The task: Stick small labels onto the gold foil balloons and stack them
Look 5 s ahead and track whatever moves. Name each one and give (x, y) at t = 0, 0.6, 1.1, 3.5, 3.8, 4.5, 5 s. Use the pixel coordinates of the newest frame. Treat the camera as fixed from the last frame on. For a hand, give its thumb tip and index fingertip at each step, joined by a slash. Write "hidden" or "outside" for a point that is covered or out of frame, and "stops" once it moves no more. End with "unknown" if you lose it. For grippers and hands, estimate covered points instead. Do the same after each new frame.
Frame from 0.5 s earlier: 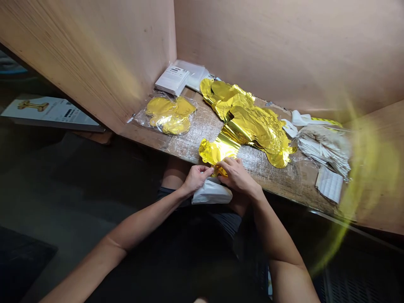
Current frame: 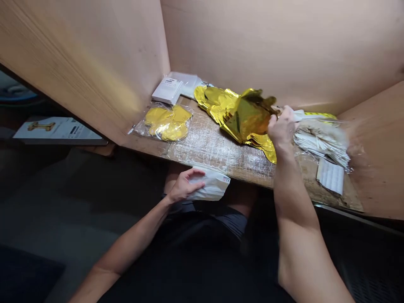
white label backing sheet: (210, 185) (278, 152) (366, 170) (293, 126) stops
clear plastic bag: (162, 123) (162, 123) (162, 123) (158, 133) (198, 142) (188, 160) (195, 133)
bundle of gold foil balloons: (167, 122) (167, 122) (167, 122) (163, 136) (199, 142) (188, 159) (198, 133)
gold foil balloon: (249, 118) (239, 111) (249, 104) hidden hidden hidden hidden
pile of gold foil balloons: (224, 108) (224, 108) (259, 100) (225, 88) stops
left hand: (264, 184)/(262, 175) (271, 171)/(272, 167) (289, 146)/(294, 132) (234, 140)/(231, 147) (257, 152)/(252, 160) (238, 138)/(234, 134) (237, 107)/(234, 114)
right hand: (325, 117)/(327, 117) (329, 180)/(324, 182) outside (303, 169)/(299, 167) (305, 168)/(303, 167) (305, 132)/(309, 129) (296, 142)/(296, 149)

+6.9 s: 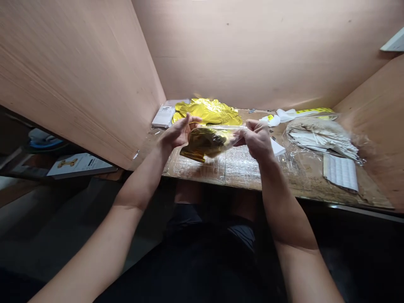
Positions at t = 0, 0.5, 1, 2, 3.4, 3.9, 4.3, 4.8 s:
clear plastic bag: (211, 141) (224, 147) (213, 157) (212, 177) (199, 191) (222, 204) hidden hidden
bundle of gold foil balloons: (207, 141) (223, 145) (215, 157) (210, 172) (191, 187) (249, 113) (253, 100) (235, 142)
left hand: (252, 121)/(259, 131) (266, 159)/(262, 157) (263, 149)/(259, 150) (250, 155)/(250, 157) (223, 166)/(222, 172) (267, 220)/(263, 225) unknown
right hand: (298, 132)/(309, 135) (297, 129)/(306, 139) (324, 154)/(327, 155) (283, 189)/(283, 191) (290, 172)/(286, 174) (340, 65)/(335, 71) (340, 82)/(343, 81) (293, 164)/(294, 170)

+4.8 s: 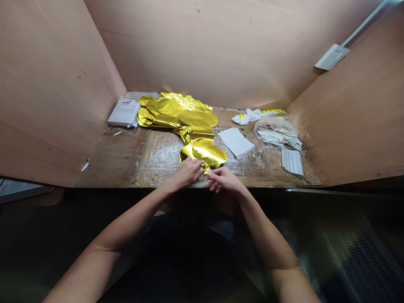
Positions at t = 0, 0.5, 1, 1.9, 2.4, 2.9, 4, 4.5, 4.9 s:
white label backing sheet: (236, 141) (229, 167) (218, 203) (203, 223) (202, 225) (197, 239) hidden hidden hidden
bundle of gold foil balloons: (203, 150) (203, 159) stops
left hand: (262, 170)/(263, 164) (251, 170)/(253, 171) (284, 183)/(281, 178) (264, 205)/(272, 202) (262, 207)/(273, 202) (260, 210)/(258, 211) unknown

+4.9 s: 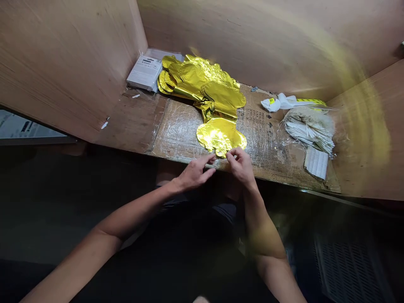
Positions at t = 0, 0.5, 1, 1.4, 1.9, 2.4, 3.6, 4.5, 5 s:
bundle of gold foil balloons: (221, 131) (221, 131) (217, 131) (214, 130) (216, 128) (241, 129) (257, 114) (330, 124) (330, 124)
gold foil balloon: hidden hidden hidden hidden hidden (244, 128) hidden (279, 76) (279, 76)
left hand: (275, 173)/(276, 157) (273, 157)/(281, 152) (269, 152)/(275, 151) (271, 148)/(267, 138) (282, 121)/(275, 115) (288, 131)/(288, 122) (285, 156)/(285, 151) (285, 147)/(284, 146) (287, 148)/(286, 147)
right hand: (286, 155)/(287, 160) (276, 146)/(275, 148) (282, 143)/(287, 147) (293, 137)/(301, 141) (293, 140)/(295, 140) (304, 152)/(304, 149) unknown

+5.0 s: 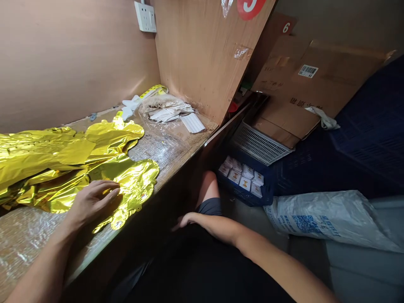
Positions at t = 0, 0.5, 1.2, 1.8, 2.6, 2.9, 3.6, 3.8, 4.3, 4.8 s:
printed label sheet: (193, 123) (193, 123) (177, 135) (161, 146) outside outside outside outside outside outside
left hand: (174, 195)/(176, 193) (177, 194)/(178, 193) (154, 189)/(157, 190) (169, 182)/(172, 183) (162, 206)/(171, 199) (162, 197)/(169, 182) (177, 231)/(177, 222) (155, 203)/(148, 210) (156, 214)/(145, 220) (149, 200)/(138, 211)

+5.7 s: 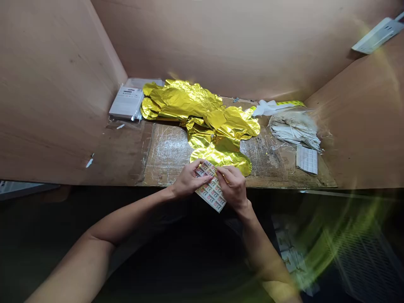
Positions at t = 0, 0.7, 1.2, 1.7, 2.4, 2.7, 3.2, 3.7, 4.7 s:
printed label sheet: (211, 188) (206, 214) (203, 215) (205, 215) (209, 214) (210, 214) (207, 209) (207, 215) hidden
gold foil balloon: (221, 155) (228, 170) (260, 136) (238, 142) (238, 142) hidden hidden hidden hidden
gold foil balloon: hidden hidden (221, 173) (221, 174) (220, 175) (250, 138) (238, 154) stops
left hand: (272, 180)/(268, 170) (263, 202)/(270, 197) (260, 201)/(267, 198) (258, 203)/(265, 200) (265, 205)/(271, 202) (266, 196)/(266, 188) (265, 190)/(259, 183) (267, 197)/(271, 189) (264, 198)/(272, 194)
right hand: (277, 175)/(272, 173) (288, 179)/(290, 171) (338, 129)/(345, 128) unknown

